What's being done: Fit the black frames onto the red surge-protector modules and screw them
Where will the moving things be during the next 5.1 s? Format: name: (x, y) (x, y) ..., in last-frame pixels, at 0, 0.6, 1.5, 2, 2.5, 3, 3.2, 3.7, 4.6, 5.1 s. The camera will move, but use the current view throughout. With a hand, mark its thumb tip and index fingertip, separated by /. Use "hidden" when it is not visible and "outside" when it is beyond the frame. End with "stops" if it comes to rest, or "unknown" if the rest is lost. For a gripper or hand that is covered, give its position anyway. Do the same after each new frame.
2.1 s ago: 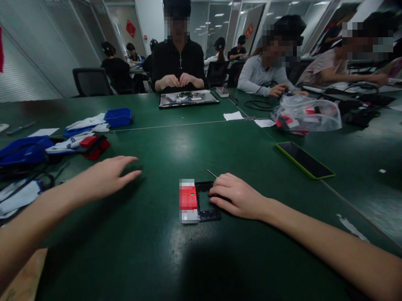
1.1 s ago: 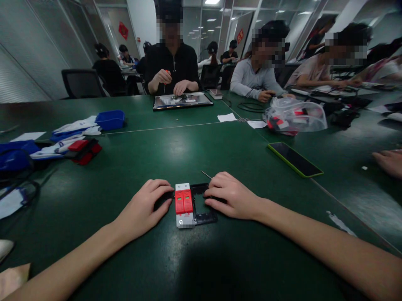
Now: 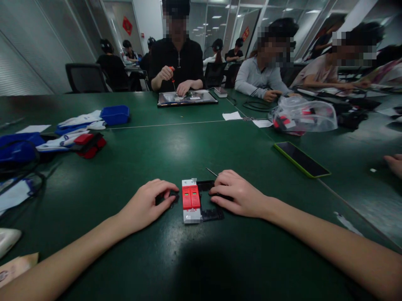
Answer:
red and white surge-protector module: (191, 201) (191, 201) (191, 201) (191, 206) (192, 210) (194, 208) (193, 207) (192, 198) stops
black rectangular plastic frame: (210, 201) (210, 201) (210, 201) (210, 201) (210, 201) (213, 188) (215, 186) (226, 177) (226, 167) (225, 168)
left hand: (174, 197)/(178, 193) (173, 193)/(176, 196) (186, 210)/(189, 187) (186, 220)/(191, 194) (186, 224)/(193, 199) (187, 221)/(194, 196) (187, 219)/(194, 193) (189, 210)/(191, 184) (192, 222)/(188, 180) (193, 223)/(190, 179)
right hand: (213, 200)/(210, 197) (214, 198)/(211, 197) (214, 199)/(211, 197) (213, 199)/(211, 196) (213, 199)/(210, 196) (221, 184)/(210, 176) (224, 182)/(214, 167) (225, 170)/(227, 149) (233, 156)/(228, 158) (236, 149)/(221, 157)

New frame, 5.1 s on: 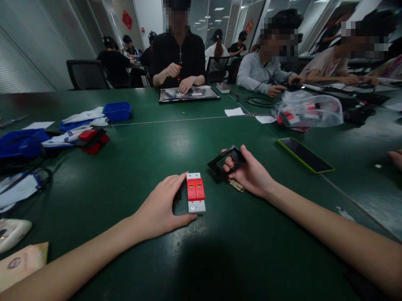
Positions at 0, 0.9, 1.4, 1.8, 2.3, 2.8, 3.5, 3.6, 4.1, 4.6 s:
red and white surge-protector module: (196, 192) (197, 197) (197, 198) (201, 202) stops
black rectangular plastic frame: (227, 163) (232, 156) (218, 179) (219, 183) (204, 196) (199, 201) stops
left hand: (195, 216)/(192, 174) (191, 222)/(190, 176) (193, 225)/(191, 176) (193, 211)/(186, 185) (192, 213)/(189, 187) (192, 217)/(194, 185) (191, 213)/(194, 192) stops
right hand: (238, 143)/(223, 152) (240, 162)/(238, 151) (224, 189)/(213, 168) (220, 191)/(215, 170) (208, 211)/(200, 184) (202, 216)/(195, 188) (202, 218)/(194, 192) stops

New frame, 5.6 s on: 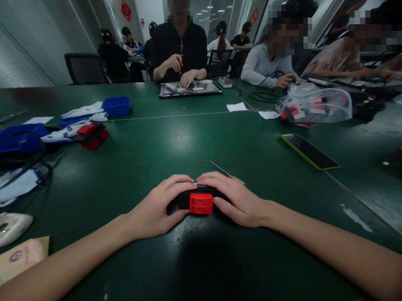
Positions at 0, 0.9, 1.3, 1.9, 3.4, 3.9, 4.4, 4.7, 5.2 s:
red and white surge-protector module: (201, 201) (199, 189) (197, 204) (202, 191) (203, 185) stops
black rectangular plastic frame: (200, 197) (199, 194) (196, 214) (198, 204) (202, 194) stops
small black retaining bracket: hidden hidden hidden (173, 192) (173, 192) (176, 196) (180, 188) (183, 187) (200, 179)
left hand: (186, 208)/(198, 188) (180, 196)/(187, 172) (177, 199)/(189, 179) (181, 197)/(187, 172) (182, 200)/(176, 191) (181, 193)/(170, 198) (179, 186)/(172, 194) (179, 186)/(183, 187) (191, 183)/(199, 176)
right hand: (212, 201)/(198, 187) (212, 204)/(206, 176) (214, 219)/(203, 197) (216, 210)/(203, 190) unknown

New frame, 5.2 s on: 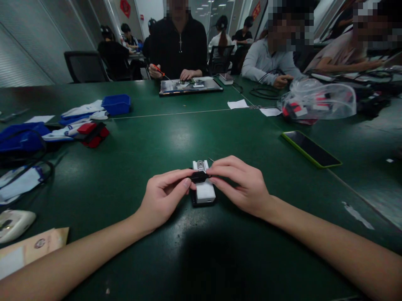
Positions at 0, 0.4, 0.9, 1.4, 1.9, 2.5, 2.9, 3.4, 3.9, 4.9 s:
red and white surge-protector module: (203, 183) (203, 183) (203, 183) (203, 183) (200, 183) (197, 187) (197, 187) (198, 188) stops
black rectangular plastic frame: (202, 191) (202, 191) (202, 191) (200, 191) (189, 187) (190, 191) (191, 192) (191, 192) (192, 194) (193, 196)
small black retaining bracket: (199, 176) (203, 174) (202, 176) (203, 176) (208, 179) (209, 183) stops
left hand: (190, 181)/(199, 173) (189, 183)/(194, 174) (190, 184)/(195, 177) (204, 212)/(193, 161) (198, 206)/(191, 164) (199, 211)/(196, 168) (199, 211)/(198, 170) (199, 210)/(199, 171) (200, 214)/(201, 174) (199, 216)/(202, 175)
right hand: (213, 179)/(204, 175) (216, 177)/(209, 174) (214, 180)/(208, 176) (214, 181)/(209, 176) (210, 185)/(207, 176) (212, 187)/(204, 178) (214, 189)/(202, 179) (213, 188)/(204, 179) (215, 191)/(207, 185) (215, 187)/(206, 184)

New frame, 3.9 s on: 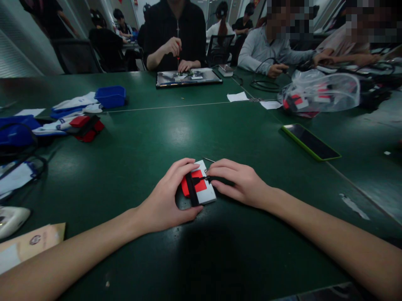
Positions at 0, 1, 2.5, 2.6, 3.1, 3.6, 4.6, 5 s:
red and white surge-protector module: (198, 183) (198, 185) (200, 190) (199, 189) (197, 195) (198, 186) (192, 183) (189, 181)
black rectangular plastic frame: (191, 188) (192, 190) (190, 198) (190, 197) (183, 205) (188, 183) (181, 176) (180, 168)
small black retaining bracket: (209, 178) (208, 178) (206, 183) (206, 183) (207, 189) (208, 192) (194, 194) (190, 186)
left hand: (199, 208)/(200, 168) (198, 210)/(201, 169) (194, 212)/(206, 177) (194, 212)/(206, 176) (189, 215)/(211, 182) (200, 207)/(197, 160) (200, 200)/(193, 166) (195, 186)/(192, 166)
right hand: (214, 184)/(206, 178) (214, 180)/(205, 178) (215, 190)/(204, 186) (214, 188)/(203, 186) (209, 197)/(196, 192) (210, 194)/(201, 188) (204, 197)/(203, 169) (204, 196)/(198, 191)

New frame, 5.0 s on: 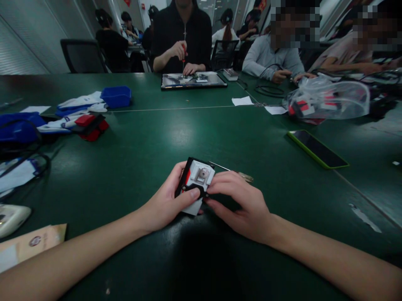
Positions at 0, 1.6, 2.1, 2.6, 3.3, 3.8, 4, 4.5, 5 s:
red and white surge-protector module: (197, 186) (182, 165) (182, 166) (183, 166) (186, 168) stops
black rectangular plastic frame: (188, 171) (173, 155) (172, 156) (173, 156) (176, 158) stops
small black retaining bracket: (197, 191) (183, 166) (184, 167) (184, 168) (189, 172) stops
small screwdriver: (234, 172) (227, 186) (227, 187) (227, 188) (231, 193) (231, 193) (230, 193) (234, 202) (222, 201)
left hand: (203, 191)/(199, 170) (187, 162)/(181, 155) (189, 163)/(181, 155) (190, 164)/(181, 154) (194, 169)/(185, 154) (195, 170)/(186, 154) stops
right hand: (211, 202)/(207, 196) (251, 213)/(228, 207) unknown

